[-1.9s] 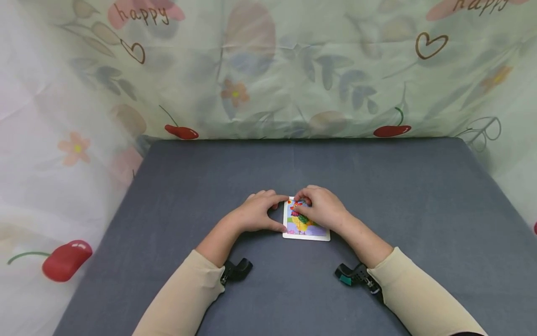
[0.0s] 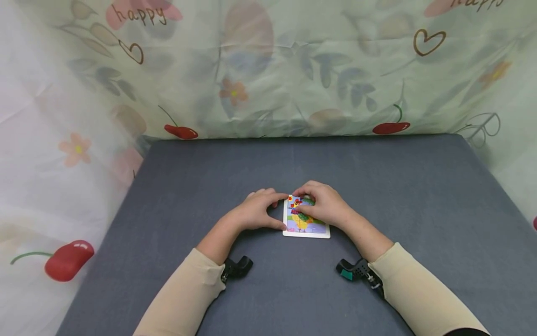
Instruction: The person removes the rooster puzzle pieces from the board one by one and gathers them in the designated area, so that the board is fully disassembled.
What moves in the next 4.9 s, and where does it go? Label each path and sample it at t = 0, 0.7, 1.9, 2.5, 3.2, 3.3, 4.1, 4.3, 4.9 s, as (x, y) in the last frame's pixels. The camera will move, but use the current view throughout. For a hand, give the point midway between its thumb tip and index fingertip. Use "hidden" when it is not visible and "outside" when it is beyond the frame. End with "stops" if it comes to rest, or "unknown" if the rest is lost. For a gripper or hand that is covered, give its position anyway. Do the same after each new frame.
rooster head puzzle piece: (294, 203) (294, 201) (320, 181) (341, 172) (355, 176) (355, 178) (352, 183) stops
right hand: (293, 202) (293, 201) (320, 183) (340, 173) (353, 176) (353, 177) (351, 182) (349, 180) (348, 171)

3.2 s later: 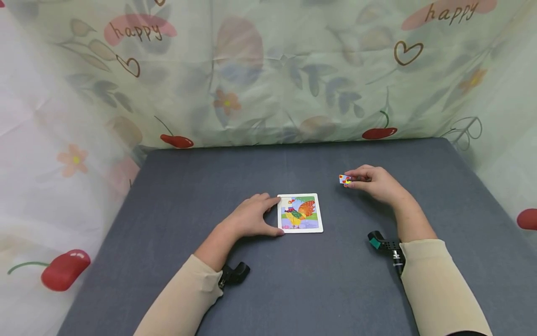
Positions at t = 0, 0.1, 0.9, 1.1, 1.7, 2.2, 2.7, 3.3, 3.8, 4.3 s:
right hand: (343, 180) (344, 181) (342, 185) (341, 184) (338, 175) (327, 176) (310, 188) (292, 203) stops

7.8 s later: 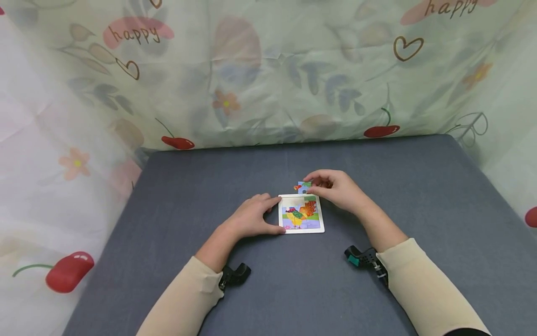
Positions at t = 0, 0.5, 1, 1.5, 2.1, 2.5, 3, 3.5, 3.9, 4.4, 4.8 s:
light blue puzzle piece with red tab: (304, 188) (320, 175) (347, 162) (372, 159) (381, 172) (369, 183) (364, 186) stops
right hand: (305, 186) (322, 172) (350, 161) (374, 158) (382, 168) (369, 179) (364, 182) (370, 174) (375, 161) (365, 161) (340, 172)

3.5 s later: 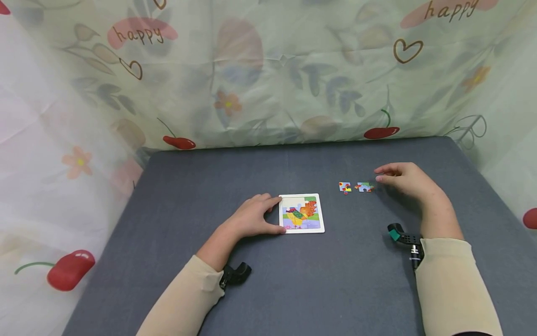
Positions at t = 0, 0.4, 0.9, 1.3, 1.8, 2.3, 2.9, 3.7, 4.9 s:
right hand: (370, 175) (375, 161) (365, 161) (341, 172) (315, 189) (307, 202) (305, 205) (305, 205) (306, 199)

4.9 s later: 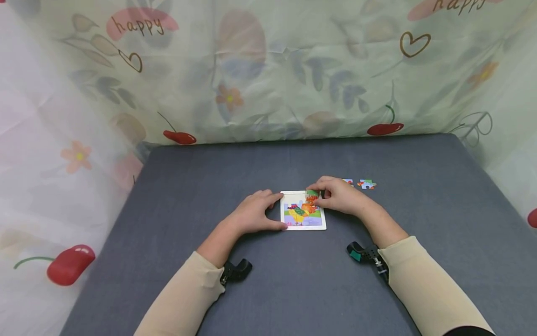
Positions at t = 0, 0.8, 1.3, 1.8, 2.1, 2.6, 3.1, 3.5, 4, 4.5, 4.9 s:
green and orange puzzle piece: (312, 196) (314, 191) (329, 176) (351, 166) (370, 160) (386, 161) (391, 169) (392, 181) (389, 183) stops
right hand: (308, 196) (312, 191) (327, 179) (348, 165) (366, 159) (384, 161) (388, 166) (388, 178) (386, 179) (382, 166) (377, 160)

